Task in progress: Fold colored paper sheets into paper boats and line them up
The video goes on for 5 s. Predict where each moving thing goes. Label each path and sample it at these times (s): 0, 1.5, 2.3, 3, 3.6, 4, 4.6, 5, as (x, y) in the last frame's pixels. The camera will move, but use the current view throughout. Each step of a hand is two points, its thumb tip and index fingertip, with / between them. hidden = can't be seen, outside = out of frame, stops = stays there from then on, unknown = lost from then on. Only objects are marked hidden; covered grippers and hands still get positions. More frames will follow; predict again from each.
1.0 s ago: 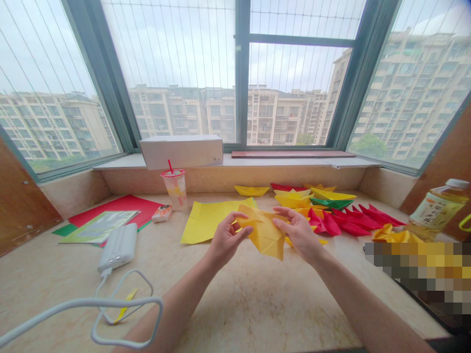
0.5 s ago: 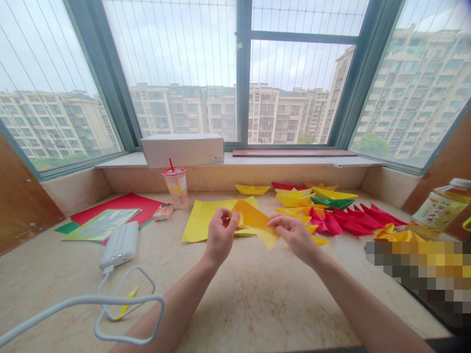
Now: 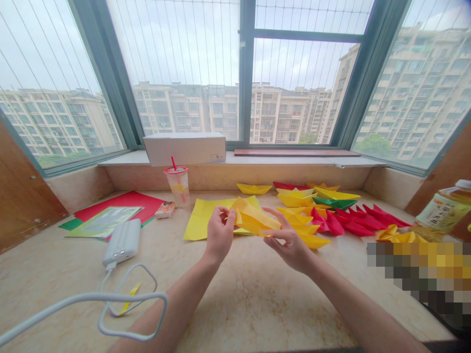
golden yellow folded paper boat: (255, 218) (253, 247) (258, 248) (259, 252) (260, 251) (257, 248) (258, 253) (257, 241)
left hand: (237, 210)/(231, 213) (247, 239)/(250, 239) (256, 236)/(257, 243) (260, 245)/(264, 242) (264, 247)/(267, 242) (261, 235)/(263, 236) (264, 240)/(263, 248) (256, 225)/(254, 229)
right hand: (263, 238)/(258, 241) (258, 241)/(257, 246) (266, 235)/(265, 231) (264, 236)/(264, 234) (266, 234)/(265, 230) (269, 236)/(263, 235) (265, 237)/(255, 227) (267, 231)/(262, 220)

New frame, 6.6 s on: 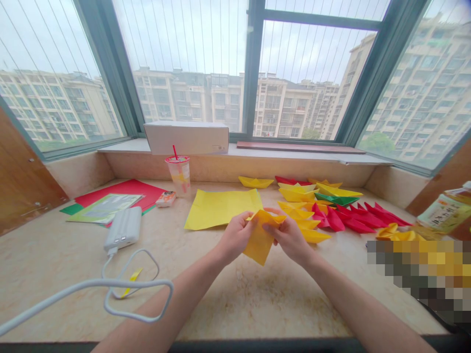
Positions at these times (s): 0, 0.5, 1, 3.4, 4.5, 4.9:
golden yellow folded paper boat: (261, 235) (258, 235) (254, 228) (241, 215) (253, 228) (254, 226)
left hand: (260, 216)/(264, 222) (267, 230)/(261, 222) (262, 224)/(260, 222) (246, 209)/(242, 209) (252, 211)/(256, 217) (253, 213)/(254, 212)
right hand: (264, 224)/(263, 212) (270, 222)/(274, 202) (274, 223)/(273, 224) unknown

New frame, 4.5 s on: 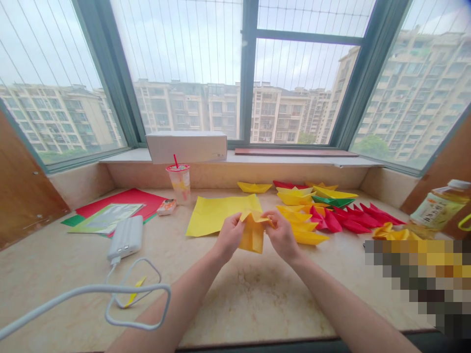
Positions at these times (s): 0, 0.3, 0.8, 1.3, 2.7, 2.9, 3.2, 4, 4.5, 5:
golden yellow folded paper boat: (253, 231) (255, 230) (257, 229) (265, 230) (250, 221) (252, 225) (252, 225) (263, 234) (253, 220) (256, 224)
left hand: (252, 215)/(256, 221) (253, 217)/(254, 217) (243, 220)/(249, 209) (249, 215)/(257, 210) (253, 214)/(249, 213) (256, 217)/(252, 216) (257, 216)/(254, 217) (266, 232)/(266, 231) (252, 216)/(250, 216) (256, 218)/(253, 221)
right hand: (262, 222)/(261, 218) (269, 224)/(259, 219) (271, 224)/(263, 224) (280, 225)/(278, 230) (261, 235)/(254, 220) (262, 228)/(255, 222) (261, 229)/(255, 223) (264, 222)/(264, 221) (260, 224)/(258, 219) (261, 223)/(264, 217)

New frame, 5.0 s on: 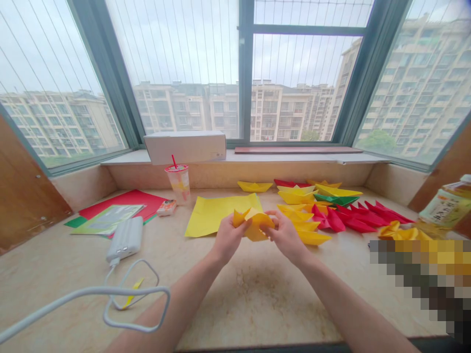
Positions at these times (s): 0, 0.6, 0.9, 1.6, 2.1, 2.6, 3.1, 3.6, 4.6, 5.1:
golden yellow folded paper boat: (254, 225) (254, 224) (257, 225) (262, 228) (261, 233) (258, 226) (262, 228) (256, 234) (250, 230) (251, 239)
left hand: (254, 219)/(252, 221) (252, 219)/(256, 216) (249, 222)/(255, 220) (252, 218)/(254, 214) (258, 229)/(254, 223) (250, 219)/(247, 217) (255, 226)/(250, 232) (247, 236)/(244, 237) (236, 220)/(232, 218) (245, 232)/(248, 237)
right hand: (259, 224)/(263, 217) (264, 217)/(258, 214) (265, 217)/(261, 217) (273, 214)/(271, 204) (270, 217)/(264, 217) (272, 213)/(263, 207) (266, 218)/(265, 219) (261, 227)/(261, 226) (259, 234)/(257, 229) (257, 240)/(254, 236)

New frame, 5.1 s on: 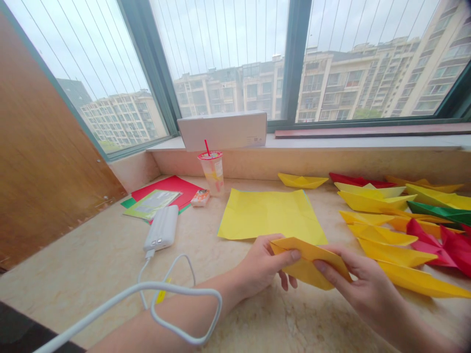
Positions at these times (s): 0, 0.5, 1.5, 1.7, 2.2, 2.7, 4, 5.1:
golden yellow folded paper boat: (309, 262) (303, 251) (307, 263) (302, 257) (303, 256) (303, 251) (296, 248) (299, 264)
left hand: (303, 255)/(303, 258) (310, 264)/(317, 254) (308, 258)/(318, 256) (309, 257)/(318, 255) (314, 275)/(306, 242) (302, 251)/(312, 254) (291, 252)/(290, 244) (292, 276)/(300, 266)
right hand: (317, 265)/(310, 256) (318, 272)/(309, 262) (320, 267)/(314, 261) (320, 269)/(302, 262) (320, 268)/(301, 260) (327, 250)/(327, 242) (322, 256)/(316, 255) (313, 270)/(307, 264)

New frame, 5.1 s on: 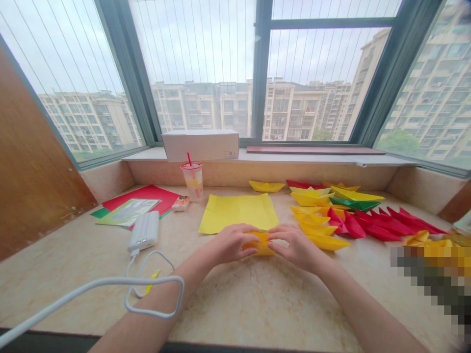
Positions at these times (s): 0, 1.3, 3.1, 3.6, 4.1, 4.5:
golden yellow folded paper boat: (261, 243) (263, 246) (263, 230) (264, 229) (260, 228) (264, 222)
left hand: (256, 252)/(262, 245) (259, 255)/(260, 257) unknown
right hand: (270, 246)/(266, 243) (270, 253)/(269, 245) (270, 233)/(269, 239) (271, 229)/(267, 234) (272, 228)/(271, 232) (277, 225)/(274, 227)

